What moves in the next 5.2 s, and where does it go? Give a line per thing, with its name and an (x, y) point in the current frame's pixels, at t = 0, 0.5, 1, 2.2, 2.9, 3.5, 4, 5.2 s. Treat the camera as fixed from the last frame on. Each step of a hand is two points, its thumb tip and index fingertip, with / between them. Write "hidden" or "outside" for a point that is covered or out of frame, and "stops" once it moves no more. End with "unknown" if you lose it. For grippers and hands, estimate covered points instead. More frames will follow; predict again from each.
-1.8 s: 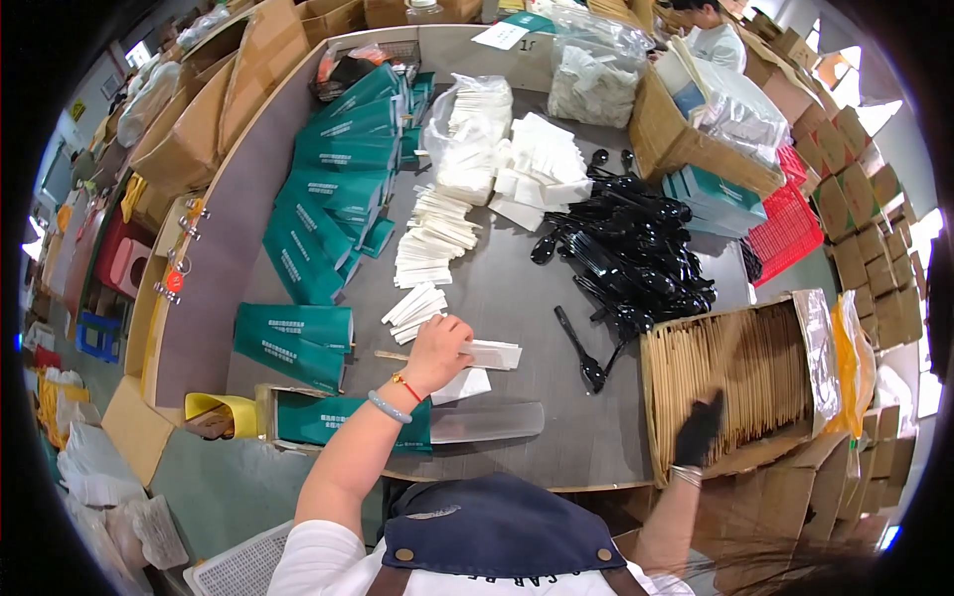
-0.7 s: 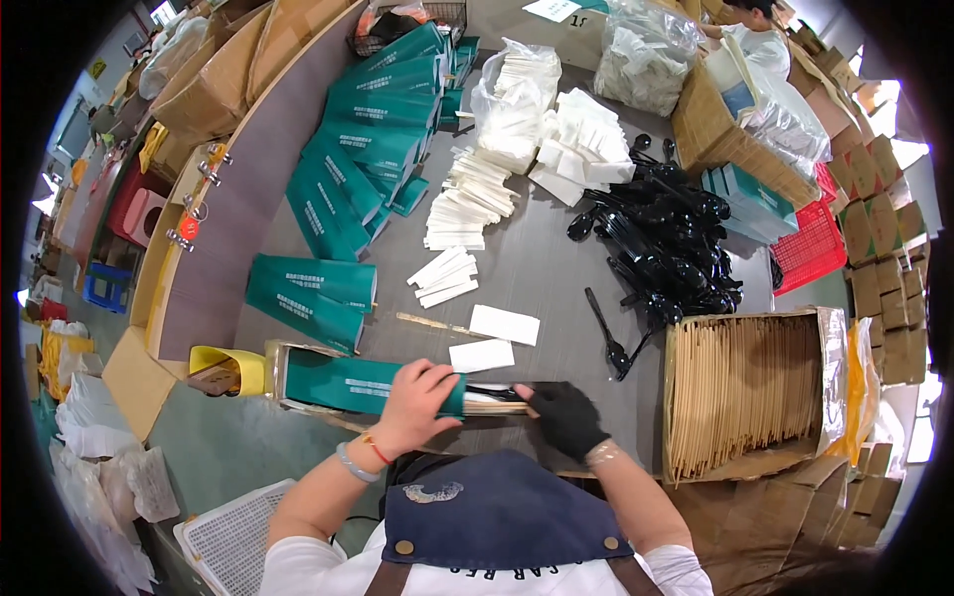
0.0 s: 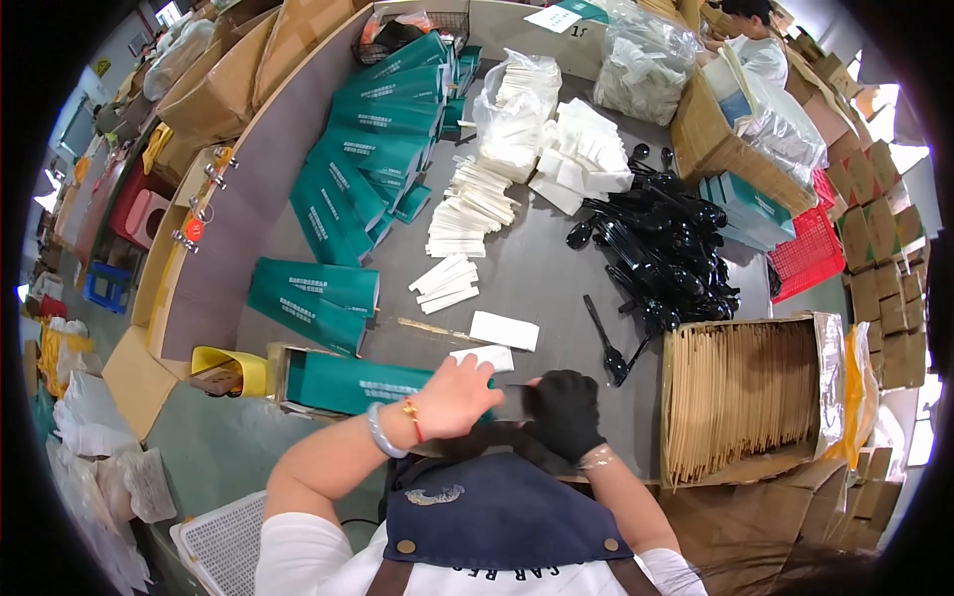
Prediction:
clear plastic scoop: (522, 402) (514, 399) (489, 403) (516, 400) (516, 400) (516, 400) (561, 395) (486, 401)
green paper sleeve: (385, 387) (322, 280) (322, 280) (322, 280) (322, 280) (322, 280) (322, 280) hidden
green paper sleeve: hidden (363, 387) (367, 387) (367, 387) (365, 386) (375, 388) (391, 385) (318, 281)
folded white napkin: (504, 331) (504, 331) (504, 331) (507, 332) (506, 402) (490, 399) hidden hidden
wooden chopsticks: hidden hidden hidden (647, 321) (525, 355) (496, 405) hidden hidden
black plastic spoon: (604, 337) (604, 337) (604, 337) (604, 337) (547, 367) (497, 391) hidden hidden
wrapped toothpick: hidden hidden (456, 297) (495, 329) (504, 399) hidden hidden hidden
left hand: (467, 405)/(486, 396) (452, 400)/(419, 349) (449, 342)/(440, 314) (485, 332)/(491, 311) (481, 409)/(488, 389) (462, 426)/(466, 381) (476, 414)/(499, 383) (456, 384)/(438, 338)
right hand: (525, 423)/(538, 388) (542, 428)/(561, 388) (514, 410)/(526, 369) (660, 377)/(666, 370) (570, 374)/(576, 371) (523, 408)/(519, 405) (501, 414)/(516, 386) (479, 421)/(493, 381)

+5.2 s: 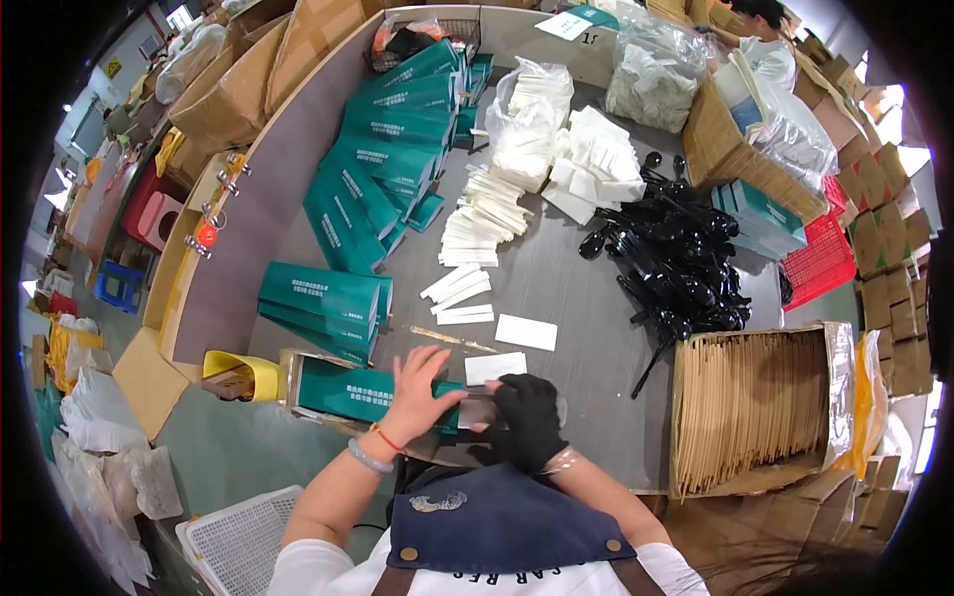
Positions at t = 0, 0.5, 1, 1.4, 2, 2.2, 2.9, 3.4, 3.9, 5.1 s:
clear plastic scoop: (492, 411) (515, 414) (515, 414) (515, 414) (515, 414) (515, 414) (559, 408) (541, 391) (501, 417) (519, 415)
green paper sleeve: (373, 396) (376, 397) (376, 397) (377, 397) (378, 397) (376, 399) (400, 400) (321, 293) stops
folded white napkin: (495, 367) (495, 367) (506, 371) (513, 414) (492, 415) (499, 411) hidden hidden hidden hidden
wooden chopsticks: hidden hidden (760, 395) (604, 348) (469, 406) (506, 425) hidden hidden hidden hidden
black plastic spoon: (648, 368) (648, 368) (648, 368) (644, 378) (501, 399) (503, 410) hidden hidden hidden hidden
wrapped toothpick: (465, 319) (477, 340) (505, 370) (513, 414) hidden hidden hidden hidden hidden hidden
wrapped toothpick: hidden hidden hidden hidden hidden hidden hidden hidden (457, 306) (520, 331)
left hand: (462, 394)/(444, 348) (466, 347)/(462, 343) (482, 378)/(477, 364) (486, 418)/(491, 410) (461, 444)/(474, 427) (447, 441)/(457, 399) (485, 421)/(507, 394) (400, 351)/(406, 327) (461, 413)/(426, 361) (506, 339)/(509, 323)
right hand: (485, 431)/(499, 391) (728, 434)/(737, 430) (742, 441)/(746, 439) (646, 378)/(640, 367) (520, 423)/(515, 400) (560, 434)/(550, 413) (502, 432)/(516, 406) (563, 428)/(587, 392) (522, 443)/(535, 404) (737, 422)/(742, 419)

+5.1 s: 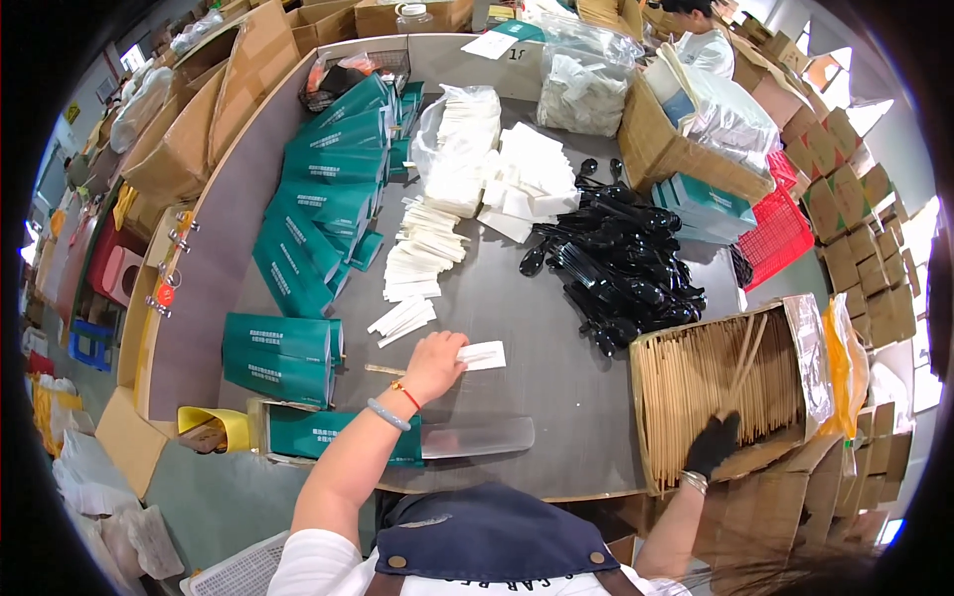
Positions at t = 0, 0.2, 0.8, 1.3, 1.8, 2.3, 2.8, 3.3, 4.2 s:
green paper sleeve: (343, 437) (343, 437) (342, 438) (348, 433) (347, 435) (360, 437) (356, 430) (287, 308) (287, 308)
folded white napkin: (480, 355) (488, 374) (474, 441) (472, 440) (463, 442) hidden hidden hidden hidden
wooden chopsticks: (742, 365) (594, 294) (504, 292) (539, 334) (470, 435) (482, 444) hidden hidden hidden
black plastic spoon: hidden hidden (537, 282) (540, 330) (461, 429) (462, 431) hidden hidden hidden
wrapped toothpick: (477, 356) (484, 374) (474, 441) (469, 441) hidden hidden hidden hidden hidden
left hand: (465, 365)/(465, 350) (474, 386)/(475, 371) (451, 446)/(456, 443) (448, 462)/(458, 450) (430, 474)/(434, 446) (443, 463)/(447, 419) (436, 443)/(449, 437) (431, 439)/(392, 396) (412, 428)/(392, 395)
right hand: (712, 413)/(717, 409) (605, 342)/(612, 335) (527, 331)/(536, 314) (558, 375)/(570, 358) (515, 449)/(509, 423) (507, 445)/(507, 438) (492, 459)/(500, 420) (516, 455)/(527, 415) (544, 230)/(567, 167)

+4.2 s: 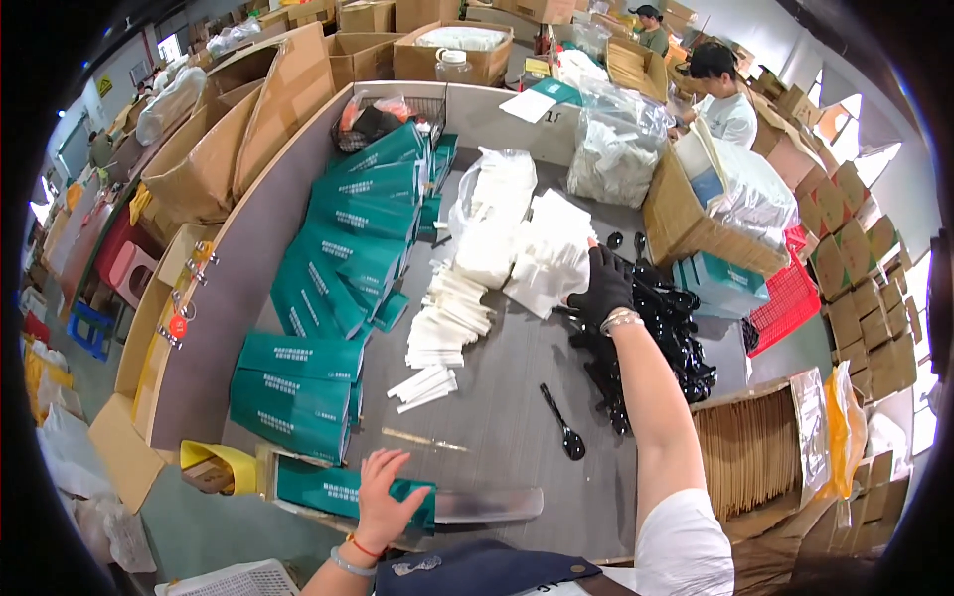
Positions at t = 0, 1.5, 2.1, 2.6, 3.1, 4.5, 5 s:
folded white napkin: hidden hidden hidden (491, 470) (483, 462) (481, 504) (473, 510)
wooden chopsticks: hidden hidden hidden hidden (719, 428) (561, 461) (459, 493)
wrapped toothpick: hidden (425, 374) (424, 373) (422, 377) (483, 456) (478, 507) hidden
bunch of white napkins: (559, 268) (483, 408) stops
left hand: (424, 492)/(406, 459) (413, 395)/(411, 387) (408, 384)/(403, 384) (423, 420)/(423, 419) (467, 453)/(466, 451) (460, 512)/(462, 508) (445, 532)/(458, 518)
right hand: (566, 304)/(593, 242) (570, 355)/(562, 331) (507, 459)/(509, 419) (699, 481)/(710, 478) (701, 468)/(703, 462) (593, 478)/(592, 467) (501, 503)/(504, 494)

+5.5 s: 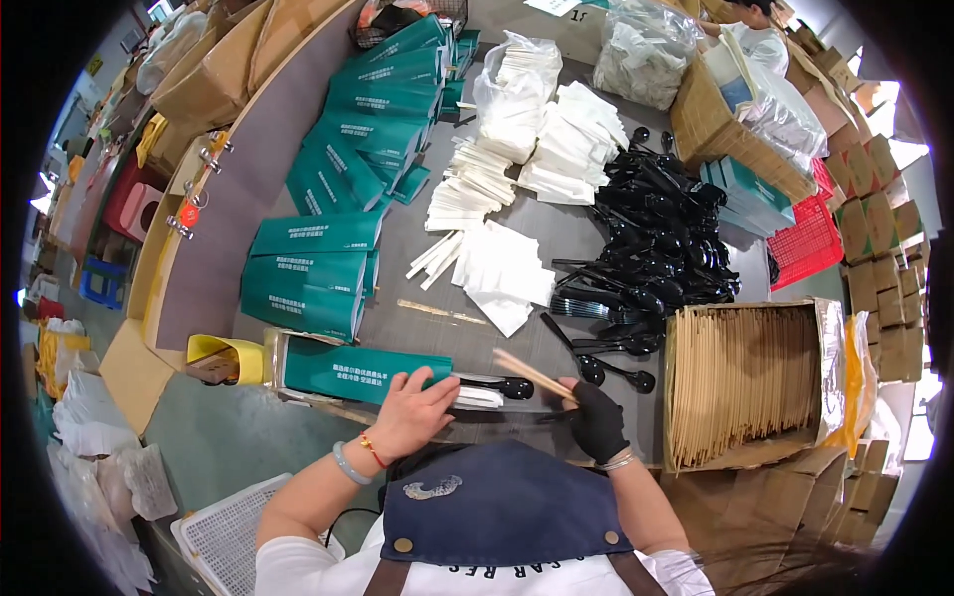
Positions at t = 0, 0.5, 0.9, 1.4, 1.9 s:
clear plastic scoop: (504, 393) (542, 392) (530, 393) (525, 374) (493, 394)
green paper sleeve: (367, 374) (381, 379) (388, 378) (308, 275) (301, 274)
wooden chopsticks: (537, 377) (499, 397) hidden hidden hidden
left hand: (446, 420)/(460, 390) (468, 418)/(481, 372) (470, 401)/(499, 377) (397, 339)/(399, 305) (448, 383)/(412, 333)
right hand: (565, 397)/(565, 380) (517, 408)/(513, 393) (504, 413)/(516, 379) (547, 412)/(567, 373) (515, 419)/(527, 379)

